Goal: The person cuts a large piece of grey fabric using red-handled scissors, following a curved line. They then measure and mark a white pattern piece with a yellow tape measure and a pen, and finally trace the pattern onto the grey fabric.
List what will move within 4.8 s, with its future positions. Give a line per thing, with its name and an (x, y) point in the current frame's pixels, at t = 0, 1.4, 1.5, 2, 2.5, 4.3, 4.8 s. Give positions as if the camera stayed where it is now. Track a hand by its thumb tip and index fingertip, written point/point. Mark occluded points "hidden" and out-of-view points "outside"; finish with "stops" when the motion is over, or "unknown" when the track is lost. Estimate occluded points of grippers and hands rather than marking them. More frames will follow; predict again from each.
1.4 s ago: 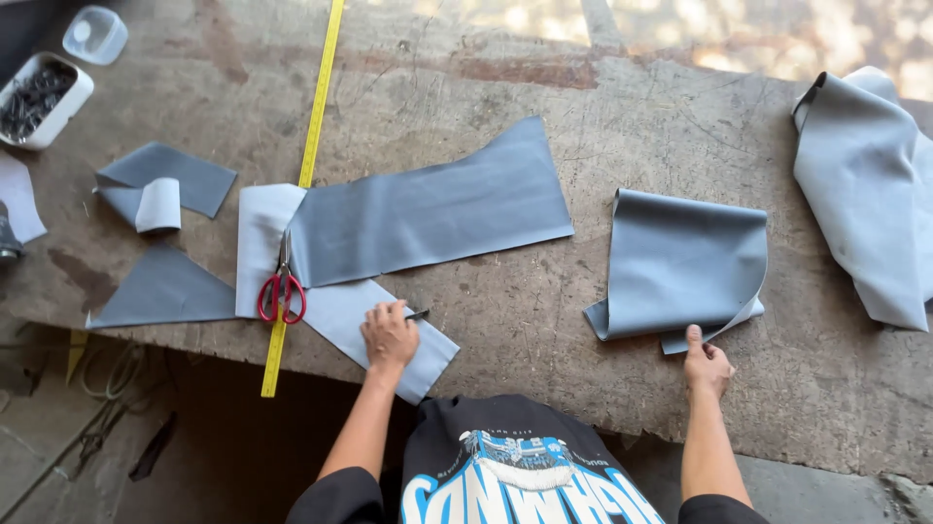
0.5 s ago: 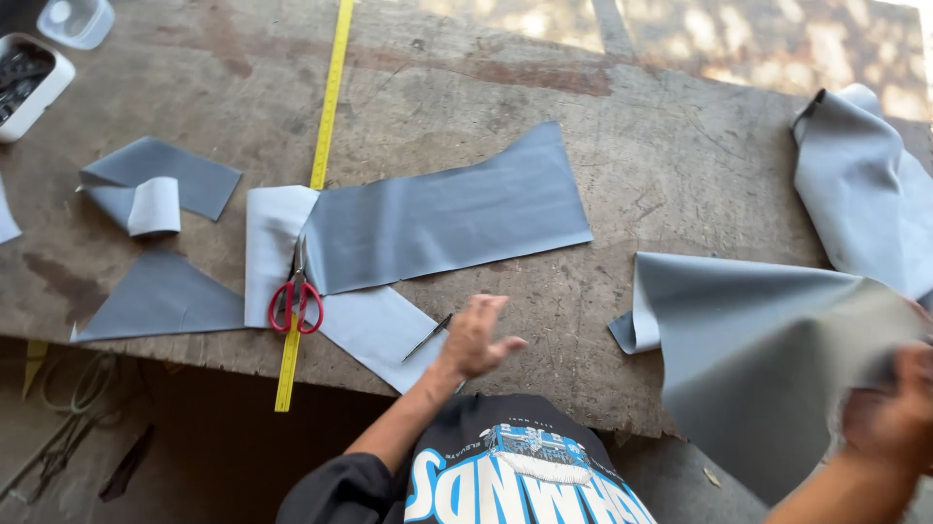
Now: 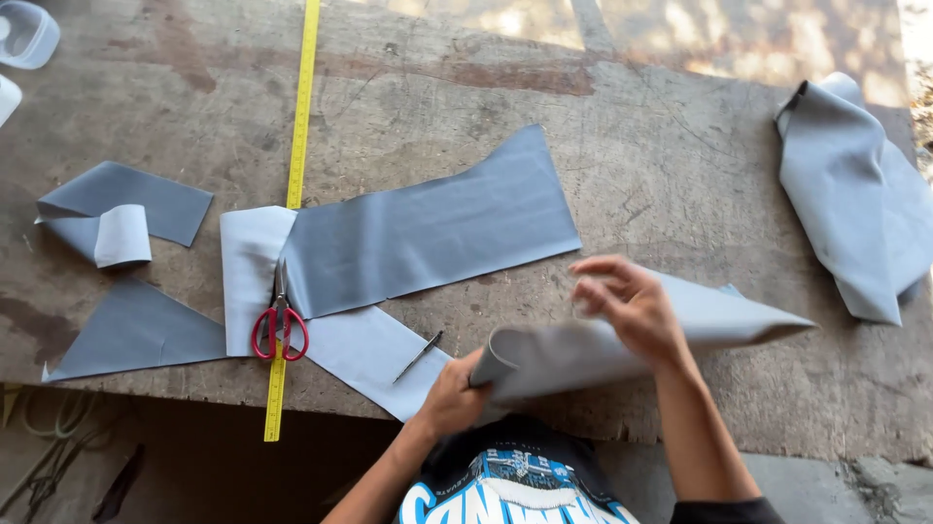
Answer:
long rectangular grey fabric piece with pale backing: (612, 342) (648, 344) (643, 354) (618, 374) (618, 381) (626, 341) hidden
dark grey curved fabric panel with folded end: (415, 236) (574, 230) (569, 237) stops
red-handled scissors: (280, 317) (280, 317) (280, 317) (280, 317) (422, 268) (333, 313) (333, 313)
left hand: (485, 382)/(508, 372) (538, 399)/(535, 363) (563, 413)/(545, 358) (472, 339)/(473, 332) (435, 296)/(416, 266) (477, 363)/(463, 307) (452, 343)/(430, 316)
right hand: (583, 288)/(577, 272) (705, 263)/(747, 255) (671, 271)/(710, 252) (609, 363)/(627, 340) (616, 392)/(631, 375) (642, 383)/(644, 342) unknown

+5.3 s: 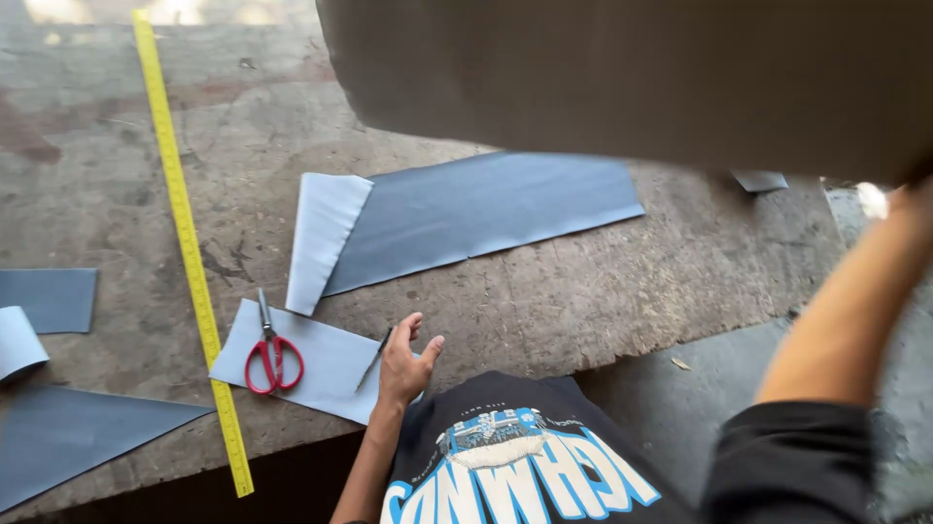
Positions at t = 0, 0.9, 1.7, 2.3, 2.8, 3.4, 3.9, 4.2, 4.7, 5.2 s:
long rectangular grey fabric piece with pale backing: hidden (601, 317) (580, 303) (532, 249) (557, 287) (515, 255) (440, 239) (441, 287) (603, 307) (565, 298)
left hand: (440, 340)/(419, 317) (429, 296)/(421, 303) (577, 285)/(564, 284) (611, 285)/(622, 253) (595, 284)/(601, 278) (583, 278)/(590, 279) (334, 201)/(330, 206) (236, 212)/(238, 222) (280, 323)/(276, 324) (295, 378)/(263, 376)

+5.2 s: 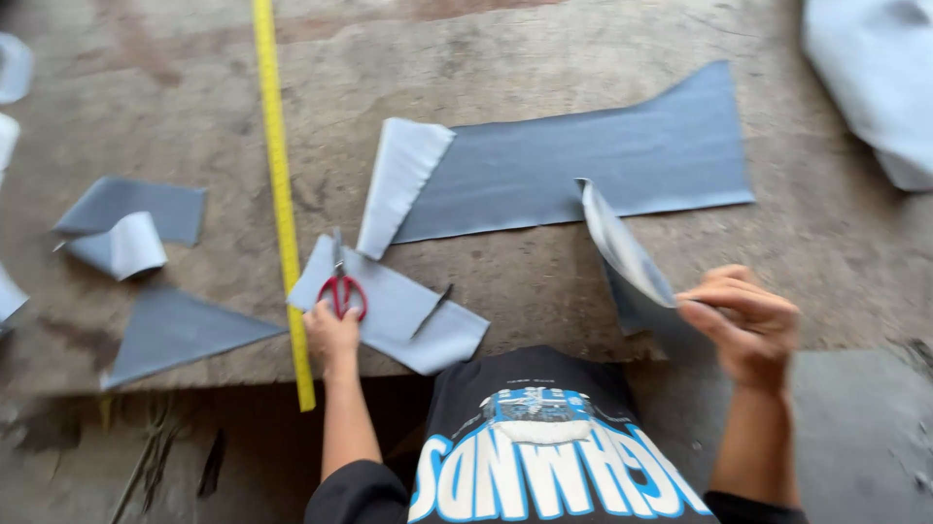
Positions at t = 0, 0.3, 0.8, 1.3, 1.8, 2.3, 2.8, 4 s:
long rectangular grey fabric piece with pale backing: (637, 277) (625, 266) (603, 263) (610, 264) (600, 267) (597, 266) (588, 297) (646, 293)
red-handled scissors: (341, 285) (340, 291) (543, 310) (567, 327) (562, 329) (498, 277) (380, 296) (372, 304)
left hand: (355, 311)/(328, 304) (347, 316)/(341, 311) (518, 344)/(527, 308) (530, 362)/(555, 323) (521, 357)/(550, 325) (493, 314)/(490, 288) (389, 312)/(355, 303) (578, 273)/(561, 274)
right hand: (686, 305)/(690, 298) (658, 315)/(658, 313) (615, 324)/(614, 315) (603, 325)/(607, 326) (600, 325)/(604, 324) (616, 321)/(616, 309) (599, 323)/(603, 287) (684, 282)/(676, 276)

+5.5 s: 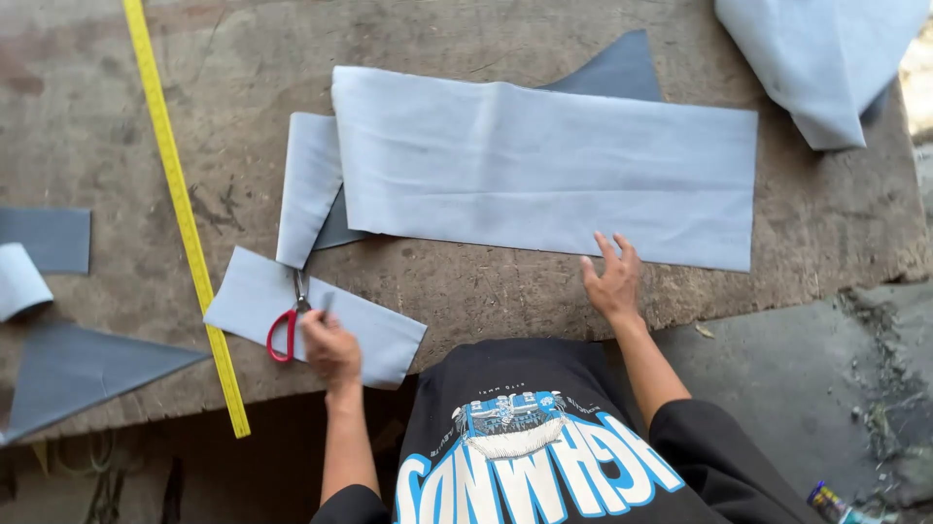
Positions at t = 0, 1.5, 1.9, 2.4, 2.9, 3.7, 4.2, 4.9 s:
black pen: (325, 309) hidden hidden hidden hidden hidden (535, 182) (561, 116)
long yellow ruler: (178, 196) (551, 178) (553, 194) (549, 200) (548, 207) (545, 221) (552, 207) (552, 207)
left hand: (326, 313)/(321, 313) (518, 366)/(510, 360) (522, 362)/(516, 357) (523, 362)/(516, 358) (522, 364)/(516, 360) (510, 348)/(504, 352) (534, 194)/(533, 188) (558, 128)/(560, 120)
right hand: (584, 260)/(596, 237) (574, 130)/(574, 105) stops

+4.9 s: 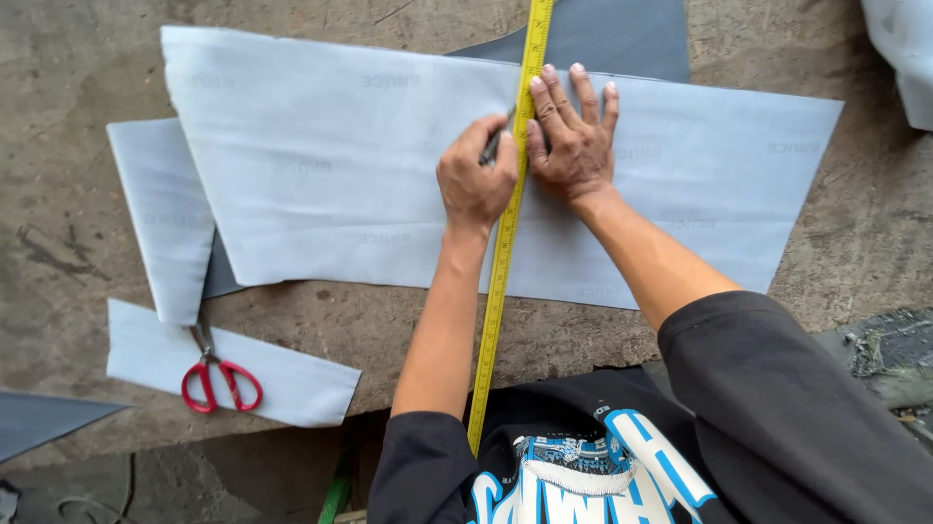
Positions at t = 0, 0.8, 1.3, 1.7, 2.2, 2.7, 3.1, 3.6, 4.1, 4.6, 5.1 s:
black pen: (496, 140) (424, 367) (481, 343) (483, 343) (481, 343) (482, 341) (482, 341) (481, 343) (482, 344) (474, 293) (463, 224)
left hand: (502, 139)/(506, 121) (404, 368)/(437, 342) (496, 337)/(480, 335) (498, 336)/(483, 334) (495, 335)/(481, 335) (495, 335)/(481, 334) (495, 335)/(481, 334) (494, 334)/(480, 334) (493, 336)/(479, 335) (456, 335)/(461, 324) (471, 218)/(474, 208)
right hand: (529, 123)/(535, 78) (529, 126)/(534, 83) (527, 124)/(533, 80) (527, 123)/(532, 78) (527, 122)/(531, 79) (525, 126)/(531, 80) (524, 129)/(532, 81) (520, 131)/(531, 81) (515, 136)/(530, 81) stops

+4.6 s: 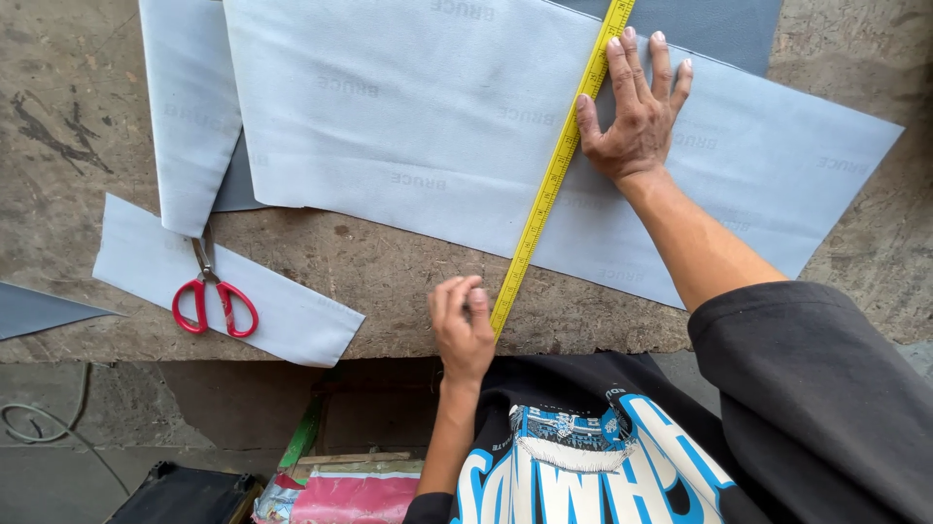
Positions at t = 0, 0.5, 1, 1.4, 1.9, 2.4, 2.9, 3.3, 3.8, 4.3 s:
long rectangular grey fabric piece with pale backing: (532, 138) (532, 138) (532, 138) (532, 138) (532, 138) (600, 200) (606, 235) (598, 242) stops
dark grey curved fabric panel with folded end: (198, 119) (198, 119) (198, 119) (198, 119) (198, 119) (198, 119) (198, 119) (198, 119) (541, 45) (500, 27)
black pen: (505, 253) (517, 176) (592, 67) (520, 250) (462, 321) (343, 397) (148, 376) (85, 247) (101, 26) outside
long yellow ruler: (553, 182) (553, 182) (553, 182) (553, 182) (555, 168) (392, 180) (71, 225) outside stops
left hand: (479, 293)/(481, 284) (528, 170)/(531, 161) (612, 47)/(610, 34) (532, 244)/(538, 231) (506, 341)/(489, 330) (390, 390)/(367, 380) (197, 360)/(173, 353) (144, 254)/(128, 246) (188, 66)/(142, 61) outside
right hand: (580, 98)/(612, 42) (585, 100)/(616, 42) (590, 103)/(614, 41) (585, 99)/(615, 41) (589, 104)/(620, 44) (628, 239)/(664, 176) (644, 269)/(691, 226) (639, 231)/(703, 192) (745, 8)/(821, 25) outside/(785, 0)

